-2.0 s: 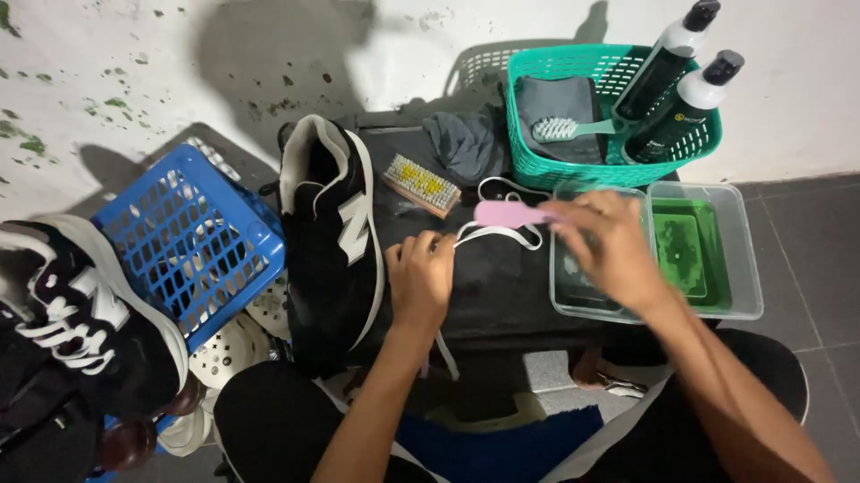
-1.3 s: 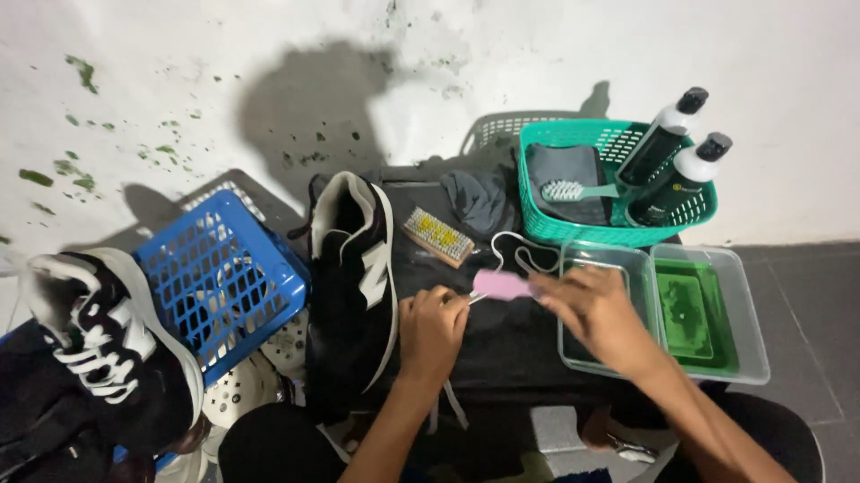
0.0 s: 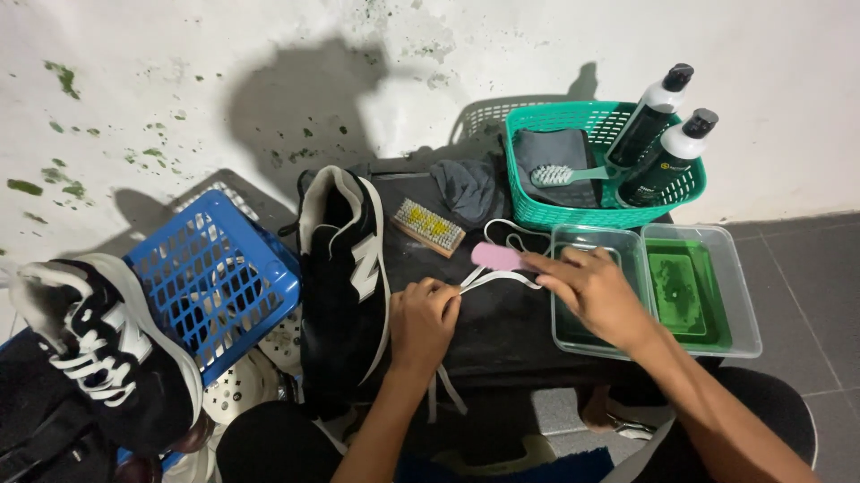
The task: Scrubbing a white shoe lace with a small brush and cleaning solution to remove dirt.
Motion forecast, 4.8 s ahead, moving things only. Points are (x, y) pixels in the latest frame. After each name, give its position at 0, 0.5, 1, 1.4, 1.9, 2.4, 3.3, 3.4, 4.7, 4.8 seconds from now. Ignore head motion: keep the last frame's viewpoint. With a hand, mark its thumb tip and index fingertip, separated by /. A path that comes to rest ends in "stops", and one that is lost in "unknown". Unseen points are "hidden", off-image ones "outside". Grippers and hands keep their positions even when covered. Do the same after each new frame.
small pink brush: (512, 260) (508, 269) (518, 257) (520, 256) (516, 257) (513, 264) (519, 258) (517, 260) (512, 286) (512, 286)
right hand: (541, 279)/(525, 257) (528, 288)/(518, 272) (538, 273)/(529, 259) (537, 268)/(529, 259) (527, 274)/(525, 271) (519, 280)/(523, 283) (538, 266)/(526, 260) (533, 268)/(523, 264) (524, 290)/(514, 281) (523, 286)/(515, 279)

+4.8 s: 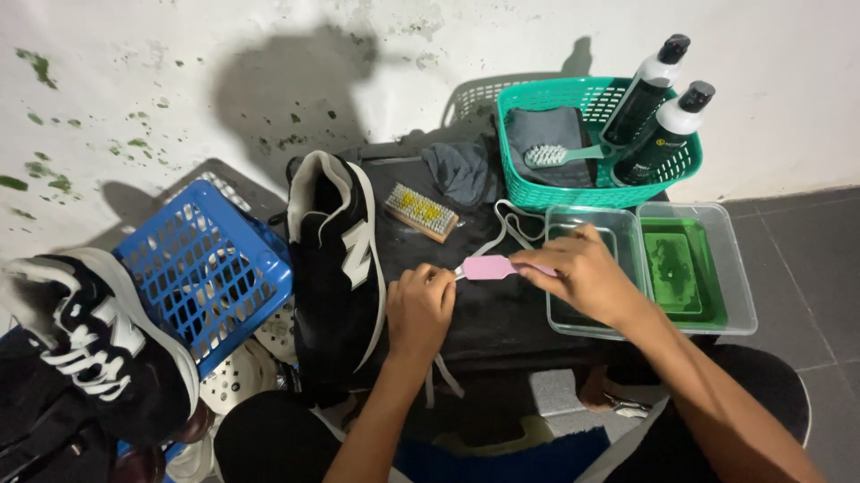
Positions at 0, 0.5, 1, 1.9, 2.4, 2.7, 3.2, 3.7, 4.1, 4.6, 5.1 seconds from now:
small pink brush: (507, 268) (526, 245) (521, 258) (518, 271) (517, 244) (510, 250) (513, 245) (499, 272) (496, 269) (505, 255) (497, 266)
white shoelace: (458, 272) (467, 265) (463, 269) (467, 262) (467, 255) (463, 262) (467, 258) (476, 248) (478, 244) (464, 265) (459, 271)
left hand: (457, 279)/(447, 284) (453, 281)/(446, 290) (456, 288)/(449, 269) (451, 274)/(454, 272) (452, 281)/(460, 268) (456, 282)/(460, 271) (460, 283)/(458, 272) (455, 283)/(460, 273) (459, 287)/(460, 275) (460, 290)/(458, 282) (458, 290)/(457, 285)
right hand: (517, 268)/(509, 262) (536, 250)/(530, 239) (535, 262)/(524, 253) (537, 281)/(522, 264) (530, 255)/(524, 241) (524, 259)/(519, 246) (524, 256)/(542, 263) (517, 289)/(522, 290) (515, 282)/(512, 272) (523, 270)/(512, 253) (514, 278)/(515, 273)

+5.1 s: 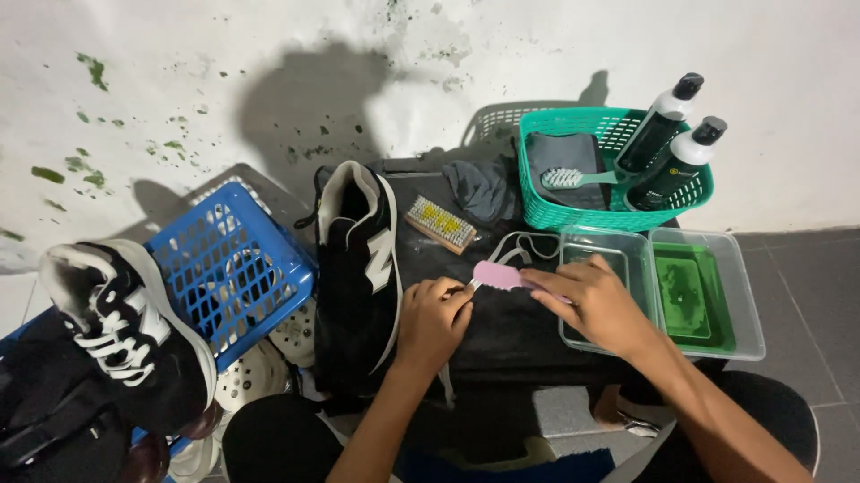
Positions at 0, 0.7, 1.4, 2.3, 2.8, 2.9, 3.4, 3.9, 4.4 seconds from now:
small pink brush: (515, 279) (524, 272) (535, 260) (534, 273) (546, 268) (538, 274) (542, 260) (530, 274) (528, 275)
white shoelace: (474, 283) (482, 283) (482, 283) (483, 281) (490, 274) (485, 280) (491, 274) (489, 282) (488, 283)
right hand: (531, 291)/(531, 287) (540, 288)/(531, 275) (550, 275)/(543, 264) (548, 283)/(539, 267) (557, 276)/(552, 263) (552, 283)/(544, 268) (551, 274)/(553, 266) (535, 282)/(549, 290) (536, 287)/(548, 292)

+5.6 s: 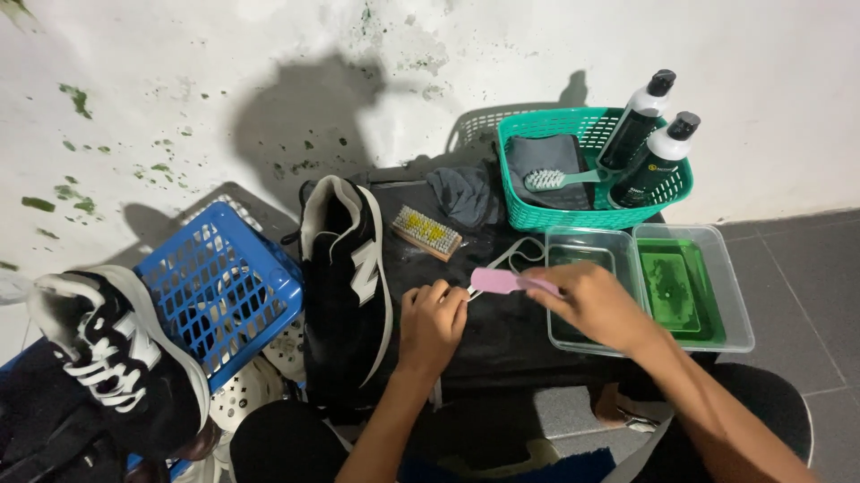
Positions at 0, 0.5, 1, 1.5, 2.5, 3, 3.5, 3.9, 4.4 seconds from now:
small pink brush: (515, 282) (518, 275) (526, 263) (532, 260) (536, 278) (530, 274) (521, 278) (522, 273) (537, 255)
white shoelace: (474, 293) (476, 287) (480, 282) (481, 284) (476, 284) (478, 282) (475, 288) (479, 285) (485, 276)
right hand: (519, 291)/(517, 285) (525, 288)/(536, 286) (535, 274)/(540, 270) (548, 274)/(544, 264) (551, 284)/(538, 273) (543, 278)/(531, 268) (534, 284)/(531, 273) (531, 282)/(534, 274) (551, 268)/(553, 257)

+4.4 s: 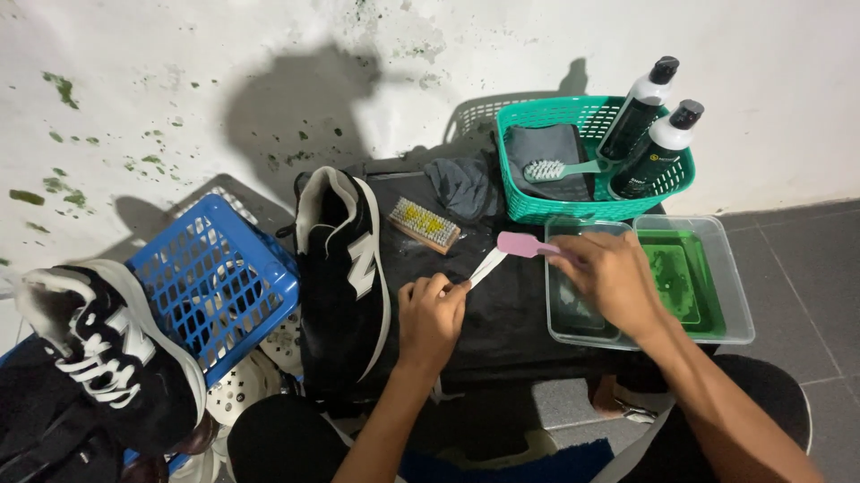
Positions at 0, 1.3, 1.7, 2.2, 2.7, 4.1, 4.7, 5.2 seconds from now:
small pink brush: (536, 247) (522, 261) (524, 258) (523, 259) (520, 261) (521, 260) (507, 250) (511, 262)
white shoelace: (484, 268) (477, 276) (477, 274) (477, 274) (475, 273) (474, 270) (467, 267) (465, 271)
left hand: (460, 294)/(468, 287) (460, 295)/(467, 285) (460, 296)/(466, 285) (460, 295)/(468, 285) (457, 291)/(465, 283) (458, 291)/(469, 280) (455, 278)/(463, 266) (452, 291)/(459, 280)
right hand: (551, 259)/(552, 249) (536, 269)/(540, 259) (536, 266)/(539, 255) (539, 266)/(541, 254) (536, 271)/(535, 259) (540, 269)/(550, 268) (523, 255)/(523, 247) (528, 272)/(517, 257)

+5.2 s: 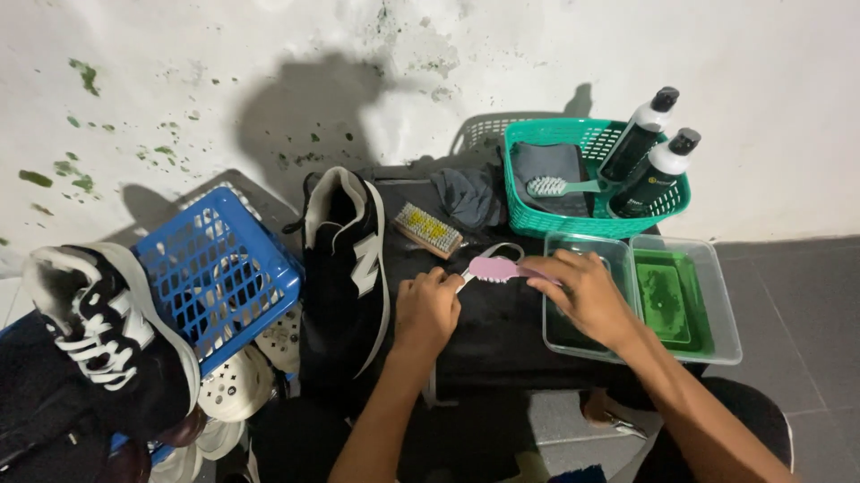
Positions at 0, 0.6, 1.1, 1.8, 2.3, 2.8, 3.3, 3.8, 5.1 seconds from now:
small pink brush: (512, 270) (525, 262) (508, 284) (524, 271) (512, 281) (530, 262) (524, 264) (513, 279) (520, 266)
right hand: (528, 280)/(518, 265) (540, 275)/(535, 265) (520, 289)/(518, 286) (532, 285)/(534, 279) (524, 291)/(529, 291) (539, 274)/(552, 278) (540, 275)/(535, 270) (534, 286)/(525, 280) (535, 280)/(540, 282)

